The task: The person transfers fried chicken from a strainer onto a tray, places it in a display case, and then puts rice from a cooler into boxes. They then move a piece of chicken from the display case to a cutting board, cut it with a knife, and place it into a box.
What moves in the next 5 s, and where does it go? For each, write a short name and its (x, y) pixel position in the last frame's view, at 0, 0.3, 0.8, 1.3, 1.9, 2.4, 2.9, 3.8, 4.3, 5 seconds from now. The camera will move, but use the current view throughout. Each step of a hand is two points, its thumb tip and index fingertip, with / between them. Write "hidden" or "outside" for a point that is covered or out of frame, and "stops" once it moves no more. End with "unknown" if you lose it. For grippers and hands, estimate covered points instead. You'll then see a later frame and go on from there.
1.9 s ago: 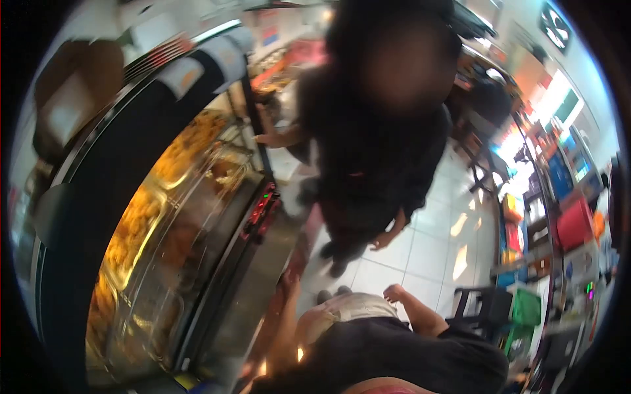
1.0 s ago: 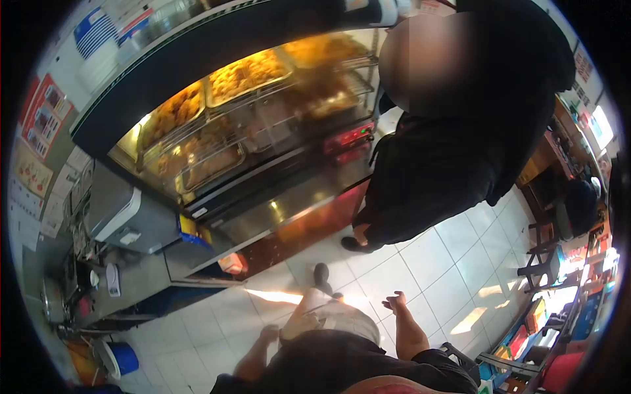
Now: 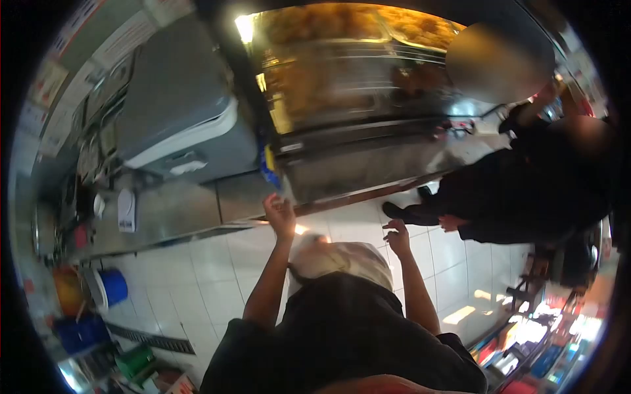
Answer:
blue and yellow glove packet: (270, 167) (265, 155) (268, 160) (267, 159) (266, 152) (267, 150) (266, 151) (264, 158) stops
dark gray cooler lid: (175, 94) (175, 94) (175, 94) (175, 94) (175, 94) (175, 94) (175, 94) (175, 94) (161, 75) (139, 66)
left hand: (289, 201)/(277, 194) (274, 169)/(255, 166) (267, 183)/(263, 168) (261, 175)/(263, 167) (262, 167)/(264, 160) (269, 163)/(266, 155) (266, 161)/(264, 154) (275, 147)/(273, 137) (208, 113)/(217, 104) (157, 86)/(159, 76)
right hand: (390, 233)/(388, 224) (350, 206)/(348, 199) (282, 200)/(275, 189) (275, 191)/(273, 178) (267, 164)/(273, 163) (270, 162)/(271, 159) (270, 163)/(271, 159) (384, 296)/(383, 294) (372, 273)/(372, 271) (221, 163)/(245, 142)

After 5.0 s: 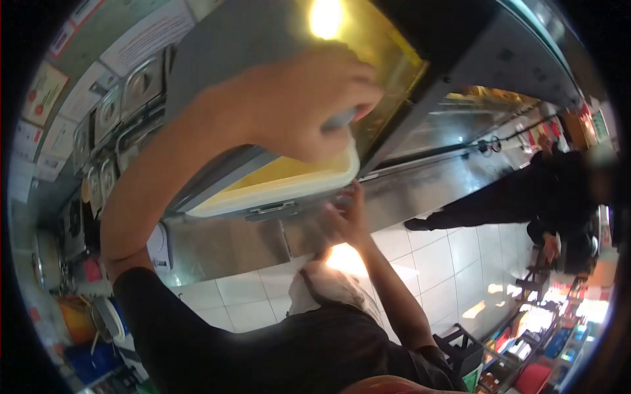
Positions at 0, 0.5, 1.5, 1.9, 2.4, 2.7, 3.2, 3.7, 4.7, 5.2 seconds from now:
dark gray cooler lid: (251, 74) (273, 85) hidden hidden hidden hidden hidden hidden hidden hidden
left hand: (334, 127)/(343, 113) (358, 186)/(373, 167) outside outside outside unknown
right hand: (329, 207)/(350, 182) (334, 218)/(349, 203) outside outside outside outside outside outside outside outside

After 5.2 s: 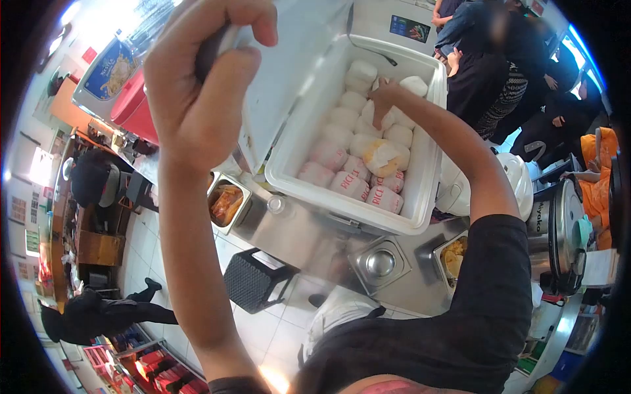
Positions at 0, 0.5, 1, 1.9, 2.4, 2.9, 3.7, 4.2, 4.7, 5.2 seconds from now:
light gray cooler lid: (286, 69) (357, 71) (482, 193) outside hidden hidden hidden hidden hidden hidden
white wrapped rice portion: (380, 111) (385, 104) (521, 230) outside outside outside outside (117, 392) (119, 393) outside
white wrapped rice portion: hidden hidden (494, 195) outside outside outside hidden hidden hidden hidden
left hand: (251, 54)/(268, 34) (309, 79)/(344, 56) (440, 227)/(457, 212) outside/(208, 380) outside outside outside (118, 393)/outside (120, 393)/outside outside
right hand: (383, 127)/(373, 97) (376, 108)/(371, 99) (523, 241)/(524, 184) outside/(205, 386) outside outside (123, 389)/(123, 392) (123, 389)/(125, 391) (123, 387)/(125, 388) (134, 385)/(135, 386)

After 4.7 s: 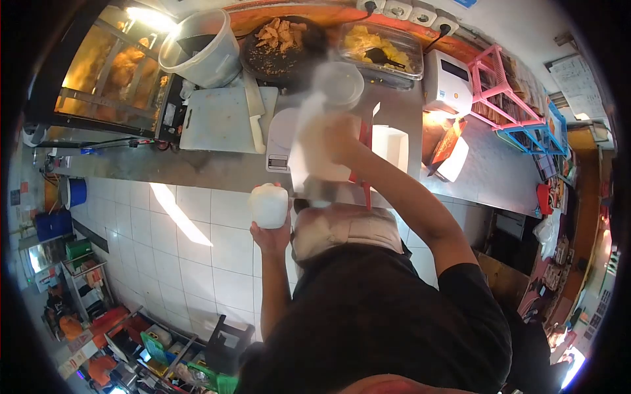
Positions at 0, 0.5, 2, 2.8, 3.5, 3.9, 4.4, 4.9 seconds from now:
white wrapped rice portion: (269, 205) (254, 198) (425, 161) (426, 161) hidden hidden hidden hidden
white wrapped rice portion: hidden hidden (397, 187) (379, 146) hidden hidden hidden hidden
red and white takeout box: (387, 153) (387, 153) (411, 164) (399, 163) (399, 163) (399, 163) hidden hidden
red and white takeout box: (449, 153) (449, 153) (449, 153) (445, 153) (452, 187) (452, 187) hidden hidden
left hand: (253, 223)/(257, 188) (234, 216)/(249, 177) (420, 182)/(401, 169) (405, 188)/(394, 171) (232, 218)/(232, 210) (163, 210)/(165, 207) (101, 181)/(101, 178) (80, 160)/(79, 162)
right hand: (336, 148)/(335, 136) (327, 148)/(330, 139) (426, 184)/(426, 151) (439, 155)/(445, 143) (324, 152)/(325, 144) (187, 191)/(190, 192) (122, 174)/(123, 171) (95, 178)/(97, 173)

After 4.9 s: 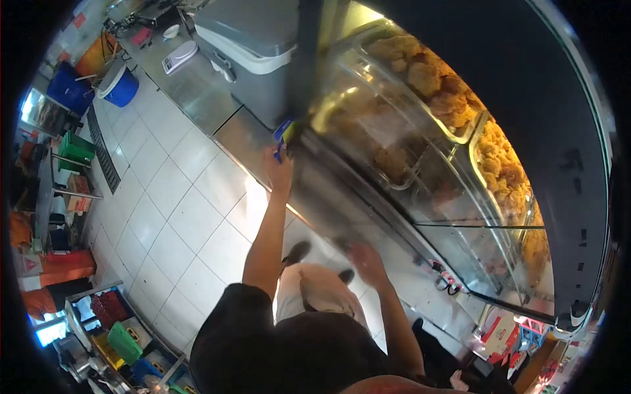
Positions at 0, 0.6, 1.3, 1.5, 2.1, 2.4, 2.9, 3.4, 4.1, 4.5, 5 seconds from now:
left hand: (284, 148)/(277, 147) (276, 188)/(273, 183) (209, 212)/(214, 219) (246, 206)/(251, 220) (402, 284)/(389, 292) (405, 314)/(405, 311) (394, 322)/(396, 317) (362, 344)/(366, 324) (329, 286)/(331, 283) (331, 317)/(336, 312) (325, 313)/(324, 308)
right hand: (352, 253)/(353, 244) (284, 164)/(293, 163) (277, 127)/(295, 127) (270, 207)/(280, 186) (408, 306)/(409, 293) (416, 332)/(414, 327) (409, 344)/(408, 336) (362, 322)/(365, 318) (323, 304)/(322, 303) (338, 329)/(346, 319) (346, 316)/(349, 310)

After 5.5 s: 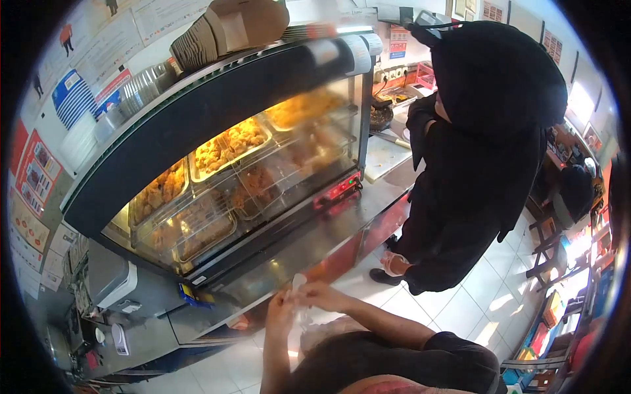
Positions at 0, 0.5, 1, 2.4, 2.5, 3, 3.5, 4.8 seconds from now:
sliding glass door: (182, 212) (182, 212) (182, 212) (185, 217) (183, 221) (190, 218) (242, 172) (242, 172)
piece of fried chicken: hidden hidden hidden hidden hidden hidden (152, 189) (156, 235)
left hand: (294, 297)/(290, 297) (301, 297)/(296, 296) (308, 290)/(308, 286) (199, 227)/(179, 222) (188, 235)/(170, 231) (198, 249)/(189, 243) (299, 374)/(299, 372) (309, 375)/(308, 371)
right hand: (300, 299)/(306, 301) (317, 289)/(316, 277) (298, 273)/(290, 259) (288, 260)/(284, 255) (275, 258)/(270, 252) (227, 263)/(226, 257) (153, 192)/(151, 181) (161, 247)/(158, 232)

